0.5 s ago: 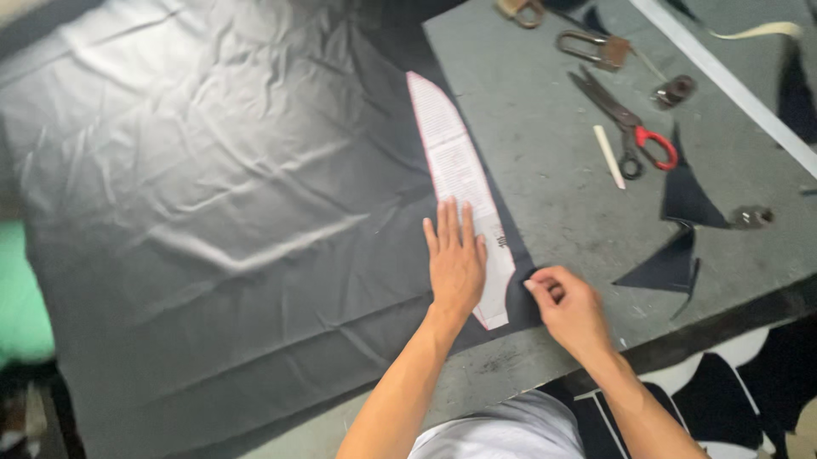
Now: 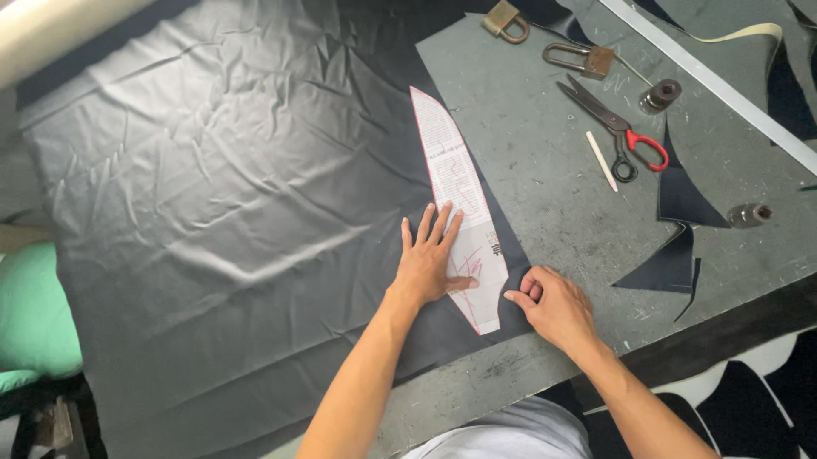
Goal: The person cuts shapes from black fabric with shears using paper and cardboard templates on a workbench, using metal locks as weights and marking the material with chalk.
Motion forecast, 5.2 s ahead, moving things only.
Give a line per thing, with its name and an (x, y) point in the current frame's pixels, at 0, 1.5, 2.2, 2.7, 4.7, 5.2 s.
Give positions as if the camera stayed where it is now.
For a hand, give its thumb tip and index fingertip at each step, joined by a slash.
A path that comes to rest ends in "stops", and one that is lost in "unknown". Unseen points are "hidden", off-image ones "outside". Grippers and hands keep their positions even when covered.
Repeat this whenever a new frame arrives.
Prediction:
long white ruler: (717, 84) (717, 84) (717, 84) (763, 50) hidden hidden
left hand: (472, 289)/(457, 214) (457, 304)/(461, 207) (461, 311)/(459, 233) (491, 296)/(470, 230) unknown
right hand: (509, 296)/(527, 294) (631, 201)/(643, 181) (813, 71)/(813, 65) (765, 134)/(777, 122) outside outside

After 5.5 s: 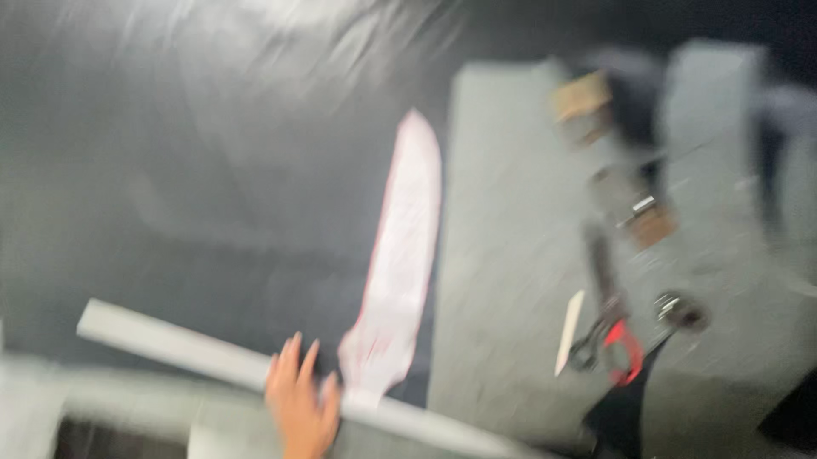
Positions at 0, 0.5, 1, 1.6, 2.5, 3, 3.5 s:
long white ruler: (351, 403) (372, 414) (365, 417) (360, 417) (361, 411) (359, 413) (353, 424)
left hand: (334, 373)/(313, 342) (311, 412)/(305, 391) (306, 419)/(302, 401) (308, 420)/(303, 403) (308, 414)/(304, 399) (309, 414)/(305, 399) (364, 391)/(354, 348)

